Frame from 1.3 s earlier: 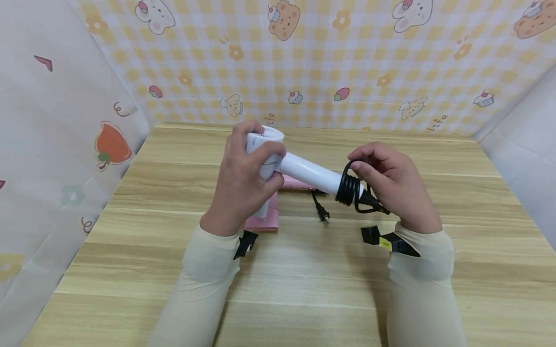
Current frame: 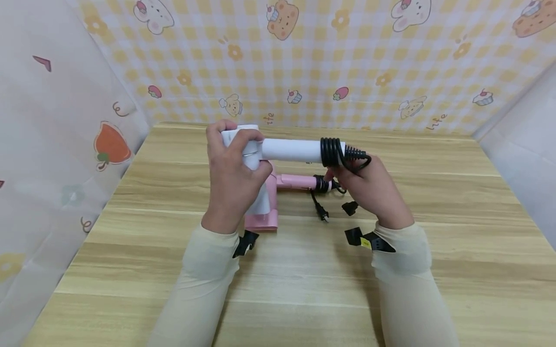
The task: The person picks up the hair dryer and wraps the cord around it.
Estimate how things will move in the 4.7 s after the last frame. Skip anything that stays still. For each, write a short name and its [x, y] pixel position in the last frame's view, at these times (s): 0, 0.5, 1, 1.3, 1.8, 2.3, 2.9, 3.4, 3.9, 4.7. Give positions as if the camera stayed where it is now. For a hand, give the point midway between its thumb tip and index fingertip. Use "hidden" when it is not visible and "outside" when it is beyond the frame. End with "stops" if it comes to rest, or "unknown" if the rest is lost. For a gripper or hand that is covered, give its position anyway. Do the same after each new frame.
white hair dryer with black cord: [273, 149] [268, 147] [264, 146] [266, 148] [272, 151] [282, 157] [286, 161] [291, 166] [283, 157] [275, 149]
left hand: [259, 152] [254, 149] [250, 149] [251, 150] [258, 152] [267, 158] [271, 161] [275, 165] [270, 159] [263, 153]
right hand: [327, 166] [321, 178] [320, 188] [321, 185] [329, 173] [342, 161] [353, 154] [350, 163] [336, 168] [320, 168]

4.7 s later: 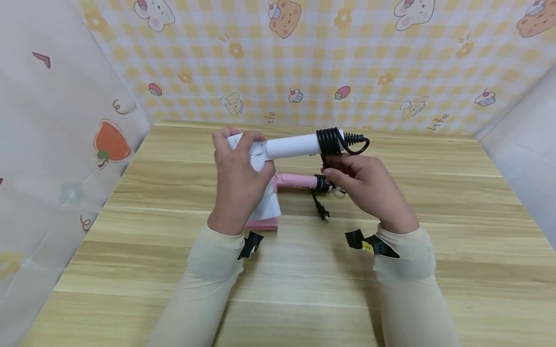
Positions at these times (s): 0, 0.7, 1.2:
white hair dryer with black cord: [276, 148] [307, 178] [317, 194]
left hand: [264, 153] [295, 176] [308, 191]
right hand: [321, 168] [347, 202] [348, 221]

